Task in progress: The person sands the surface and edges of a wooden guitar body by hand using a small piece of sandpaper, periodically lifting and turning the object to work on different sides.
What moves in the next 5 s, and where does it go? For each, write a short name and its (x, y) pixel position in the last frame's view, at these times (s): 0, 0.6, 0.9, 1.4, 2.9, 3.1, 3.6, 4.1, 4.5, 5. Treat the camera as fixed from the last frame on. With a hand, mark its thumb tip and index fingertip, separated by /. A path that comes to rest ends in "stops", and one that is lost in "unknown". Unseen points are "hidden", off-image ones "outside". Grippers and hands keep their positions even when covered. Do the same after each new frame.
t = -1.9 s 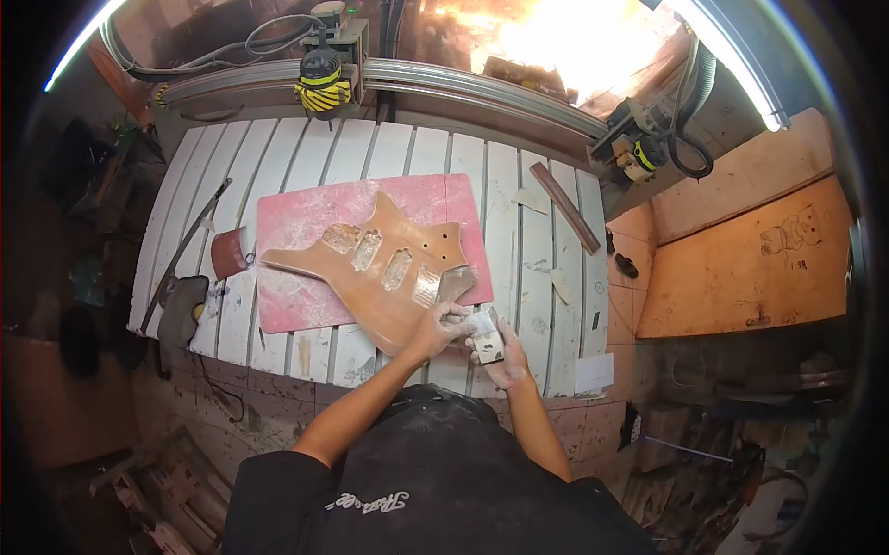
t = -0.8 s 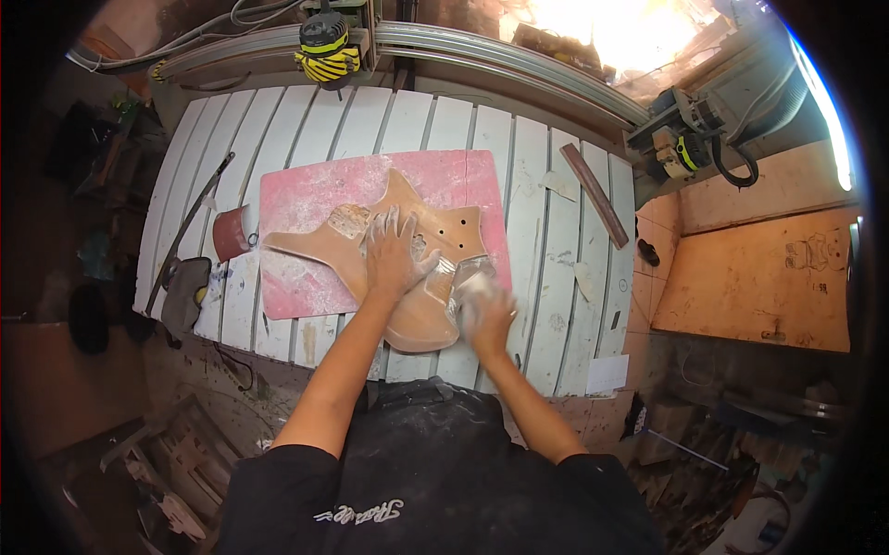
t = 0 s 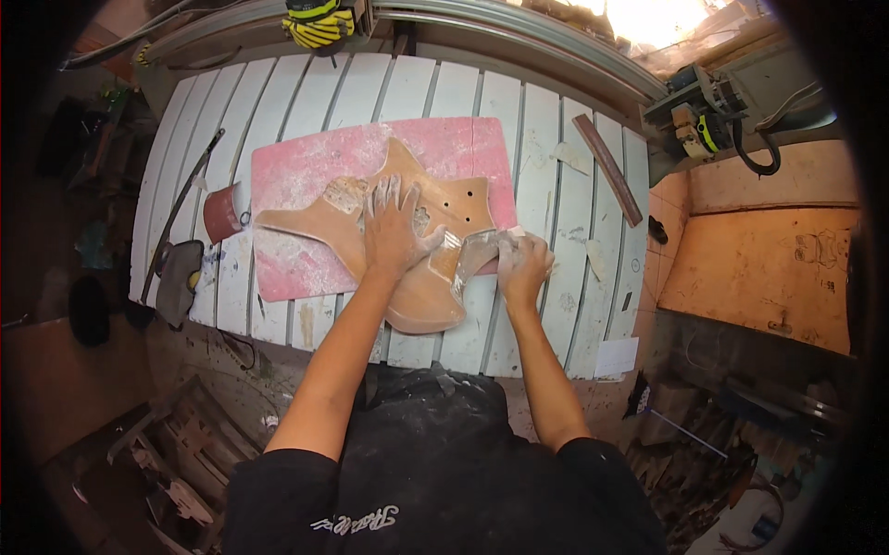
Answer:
worn white sandpaper: (511, 243) (510, 239) (511, 238) (484, 265) (482, 261) (511, 229) (483, 261) (509, 238) (482, 260) (531, 220)
right hand: (500, 254)/(505, 247) (500, 245)/(507, 239) (496, 256)/(502, 253) (475, 279)/(484, 269) (476, 277)/(484, 270) (499, 245)/(507, 240) (478, 271)/(485, 265) (501, 246)/(508, 242) (474, 274)/(482, 269) (531, 216)/(540, 212)

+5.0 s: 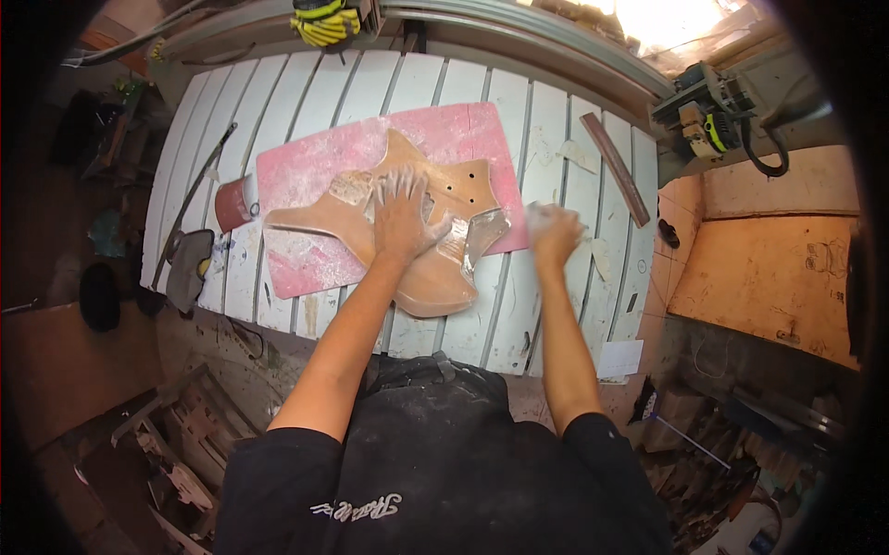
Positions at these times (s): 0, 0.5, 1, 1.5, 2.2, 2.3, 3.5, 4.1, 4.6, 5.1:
wooden guitar body: (397, 223) (399, 217) (399, 215) (400, 215) (404, 219) (403, 218) (408, 261) stops
worn white sandpaper: (536, 216) (577, 321) (582, 318) (569, 317) (544, 296) (544, 299) (493, 235) (486, 249) (482, 247) (488, 242)
left hand: (445, 217)/(419, 174) (534, 281)/(512, 228) (513, 273)/(500, 220) (514, 273)/(505, 221) (449, 233)/(432, 215) (440, 220)/(419, 203) (410, 191)/(368, 169) (411, 188)/(379, 177) stops
right hand: (536, 212)/(546, 209) (580, 305)/(585, 305) (585, 304)/(589, 301) (572, 302)/(577, 299) (548, 292)/(549, 296) (552, 293)/(549, 297) (490, 230)/(487, 217) (493, 237)/(486, 223) (487, 238)/(484, 227) (496, 231)/(491, 220)

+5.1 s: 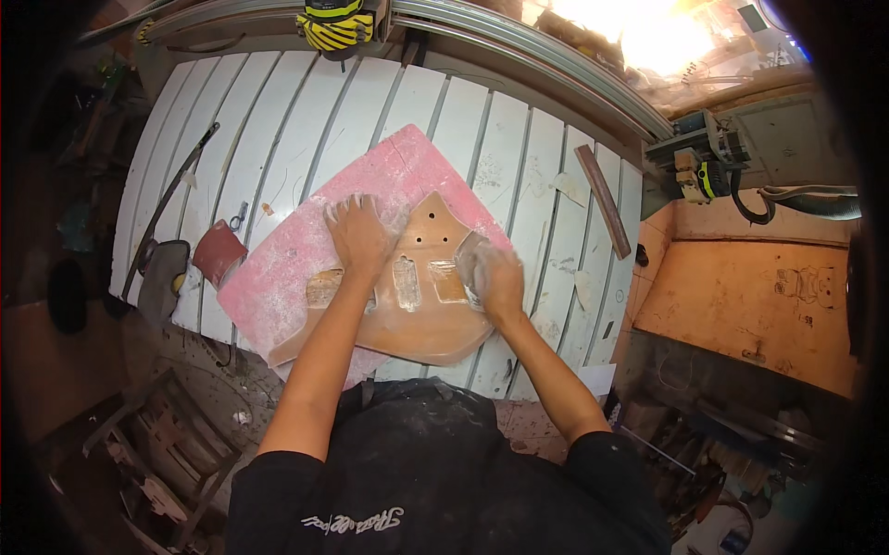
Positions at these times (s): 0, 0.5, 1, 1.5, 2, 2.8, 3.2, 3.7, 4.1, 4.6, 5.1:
worn white sandpaper: (476, 271) (475, 269) (472, 263) (478, 258) (478, 264) (485, 248) (480, 247) (476, 253) (475, 248) (478, 244) (491, 281)
right hand: (484, 260)/(481, 248) (484, 262)/(479, 249) (472, 260)/(470, 252) (476, 254)/(473, 244) (479, 264)/(472, 247) (487, 237)/(485, 229) (476, 241)/(486, 236) (470, 242)/(477, 242) (469, 241)/(475, 243) (473, 232)/(480, 237) (488, 263)/(489, 258)

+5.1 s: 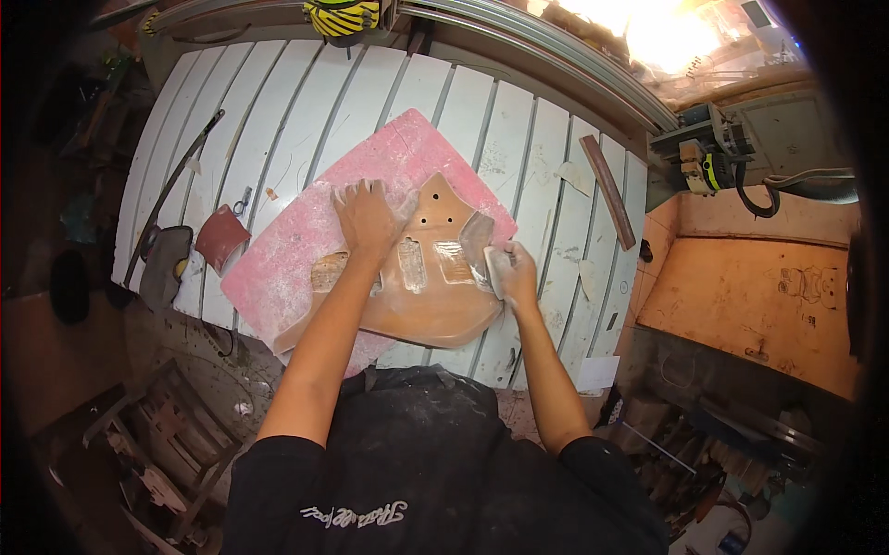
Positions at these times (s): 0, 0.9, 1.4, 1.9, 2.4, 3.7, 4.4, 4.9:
worn white sandpaper: (496, 269) (494, 239) (490, 245) (487, 253) (490, 240) (492, 242) (495, 225) (517, 250)
left hand: (409, 197)/(376, 186) (466, 222)/(411, 182) (462, 219)/(412, 184) (464, 220)/(413, 184) (463, 220)/(413, 185) (462, 215)/(413, 181) (462, 216)/(415, 189) (476, 230)/(447, 180)
right hand: (493, 251)/(494, 246) (494, 220)/(502, 224) (492, 221)/(501, 227) (491, 225)/(499, 229) (494, 219)/(502, 224) (494, 220)/(503, 221) (494, 210)/(508, 210) (521, 222)/(535, 221)

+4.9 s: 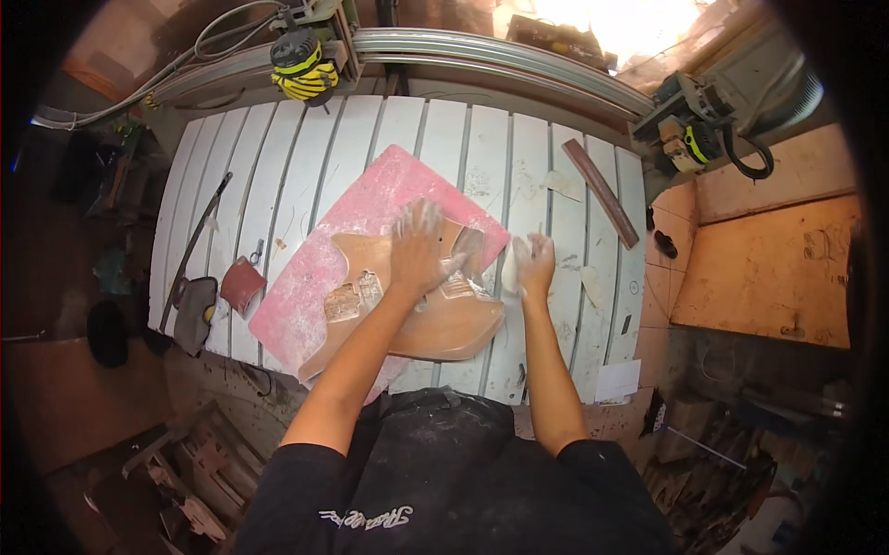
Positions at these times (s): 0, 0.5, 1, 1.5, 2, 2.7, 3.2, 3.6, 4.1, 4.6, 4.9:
worn white sandpaper: (513, 266) (538, 328) (537, 338) (503, 354) (544, 335) stops
small grey-white sanding pad: hidden hidden hidden hidden (529, 338) (505, 361) (459, 363) (476, 335) (472, 315) (484, 322) (486, 311)
left hand: (466, 254)/(431, 211) (507, 332)/(482, 266) (509, 325)/(478, 279) (496, 330)/(489, 330) (520, 327)/(497, 306) (434, 360)/(424, 340) (419, 260)/(373, 247) stops
right hand: (513, 239)/(528, 235) (551, 301)/(556, 300) (549, 314)/(551, 311) (497, 331)/(510, 320) (521, 352)/(529, 328) (505, 368)/(503, 354) (465, 366)/(458, 359) (476, 341)/(472, 332) (484, 338)/(471, 320) (487, 333)/(473, 323) (491, 335)/(478, 324)

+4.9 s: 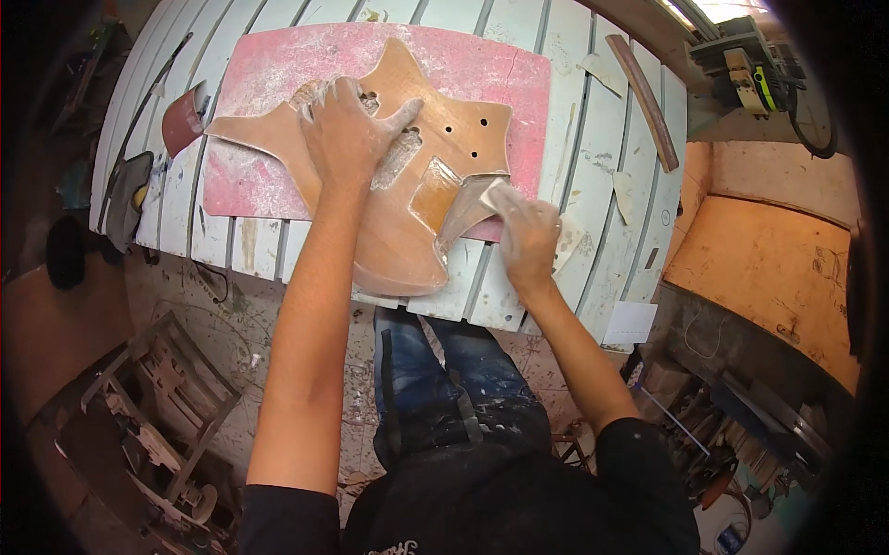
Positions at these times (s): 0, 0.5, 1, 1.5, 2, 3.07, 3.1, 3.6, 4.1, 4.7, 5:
wooden guitar body: (378, 164) (381, 164) (380, 162) (381, 162) (375, 160) (354, 137) (353, 139) (349, 129) (357, 200) (307, 245) (310, 235)
small grey-white sanding pad: (496, 196) (492, 208) (461, 230) (454, 237) (516, 179) (448, 259) (454, 254) (455, 225) (503, 258) (476, 263) (502, 117)
left hand: (415, 106)/(359, 95) (418, 106)/(359, 93) (416, 106)/(358, 93) (415, 105)/(359, 94) (397, 111)/(349, 97) (271, 115)/(271, 45) (292, 116)/(296, 40) (300, 158)/(286, 62) (324, 170)/(312, 73) (153, 228)/(122, 182) (156, 205)/(144, 173)
right hand: (497, 230)/(484, 211) (495, 227)/(483, 201) (482, 243)/(463, 222) (483, 247)/(468, 227) (534, 205)/(527, 179) (450, 275)/(434, 270) (459, 273)/(446, 266) (458, 239)/(449, 236) (502, 291)/(475, 271) (495, 274)/(468, 278) (474, 139)/(485, 130)

